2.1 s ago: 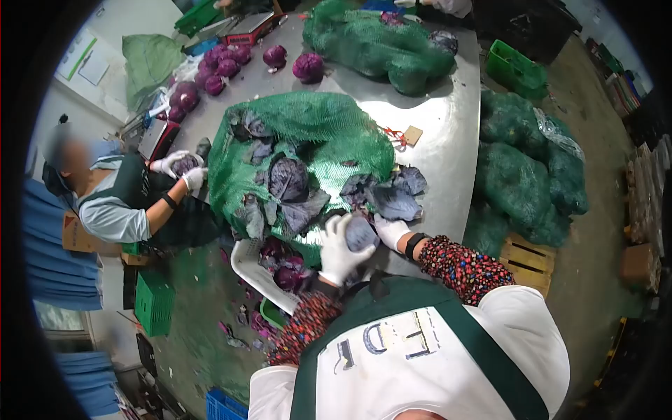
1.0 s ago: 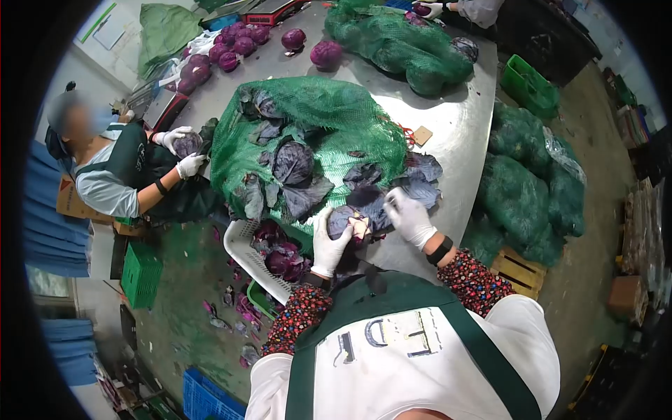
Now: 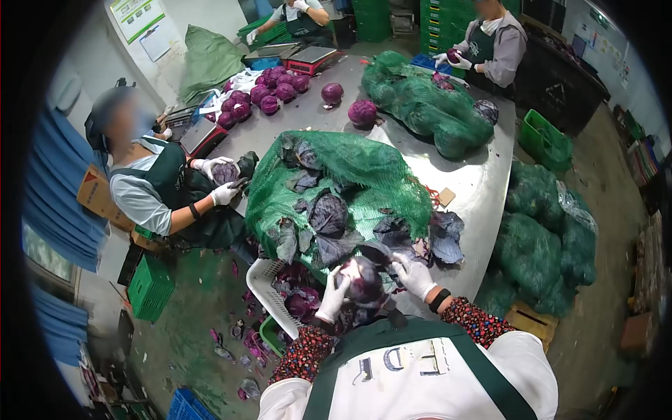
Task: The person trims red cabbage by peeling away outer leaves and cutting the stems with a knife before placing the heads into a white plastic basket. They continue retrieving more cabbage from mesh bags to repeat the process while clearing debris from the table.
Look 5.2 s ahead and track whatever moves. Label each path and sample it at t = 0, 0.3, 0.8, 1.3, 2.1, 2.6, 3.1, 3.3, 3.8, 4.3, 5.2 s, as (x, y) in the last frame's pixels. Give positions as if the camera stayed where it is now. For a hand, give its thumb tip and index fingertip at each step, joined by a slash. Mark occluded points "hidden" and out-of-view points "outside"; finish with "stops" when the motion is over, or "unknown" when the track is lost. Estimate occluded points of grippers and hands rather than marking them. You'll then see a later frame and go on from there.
red cabbage head: (362, 283) (371, 280) (376, 271) (366, 279) (328, 282) (330, 287) (344, 287) stops
curved knife: (376, 254) (384, 256) (381, 254) (387, 244) hidden hidden (372, 261) (379, 257) (372, 262) (375, 264) (367, 263)
pile of loose cabbage leaves: (422, 237) (422, 237) (422, 237) (422, 237) (413, 242) (388, 270) hidden hidden hidden hidden hidden
left hand: (351, 278)/(341, 268) (377, 284)/(351, 265) (384, 278)/(361, 253) (369, 295)/(348, 267) (297, 281)/(333, 271) (295, 287)/(343, 271) (339, 297)/(331, 272) (348, 298)/(334, 274) (341, 299)/(330, 275) (341, 296)/(334, 276) (310, 292)/(344, 273)
right hand: (394, 265)/(395, 254) (393, 276)/(391, 267) (393, 266)/(395, 251) (394, 259)/(397, 255) (442, 231)/(444, 227) (402, 276)/(397, 269) (368, 284)/(370, 272) (368, 287)/(375, 276) (362, 294)/(369, 290) (364, 290)/(369, 283) (365, 290)/(382, 270)

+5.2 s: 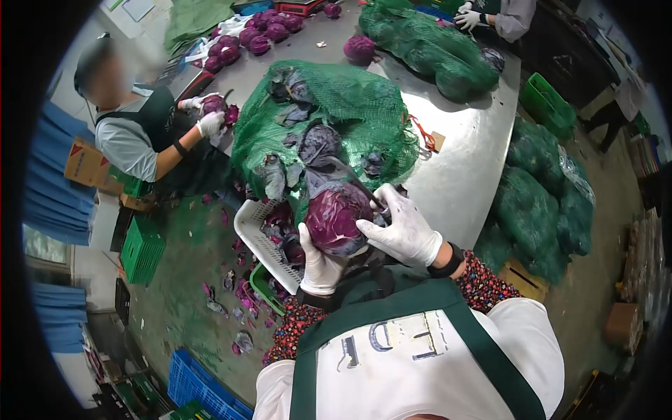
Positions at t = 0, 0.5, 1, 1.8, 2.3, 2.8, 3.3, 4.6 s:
red cabbage head: (339, 220) (350, 231) (351, 229) (376, 211) (381, 206) (365, 227) (373, 212) (377, 216)
curved knife: (363, 190) (375, 184) (395, 174) (385, 216) (387, 208) (393, 199) hidden (385, 194)
left hand: (296, 224)/(336, 204) (304, 227)/(354, 215) (309, 227)/(361, 217) (387, 227)/(364, 193) (389, 223)/(370, 192) (371, 226)/(356, 210) (384, 217)/(371, 201) (387, 217)/(363, 205)
right hand: (360, 221)/(380, 199) (387, 222)/(392, 222) (396, 221)/(394, 220) (402, 235)/(406, 230) (405, 223)/(407, 218) (400, 217)/(404, 213) (386, 218)/(385, 195) (401, 215)/(394, 199)

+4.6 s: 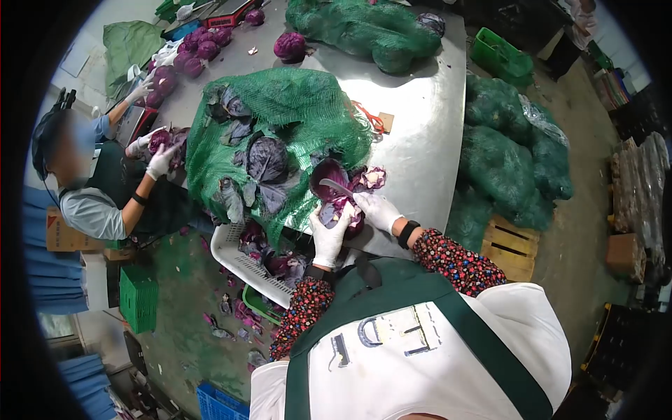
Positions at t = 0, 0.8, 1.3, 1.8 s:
curved knife: (342, 190) (348, 191) (348, 190) (343, 174)

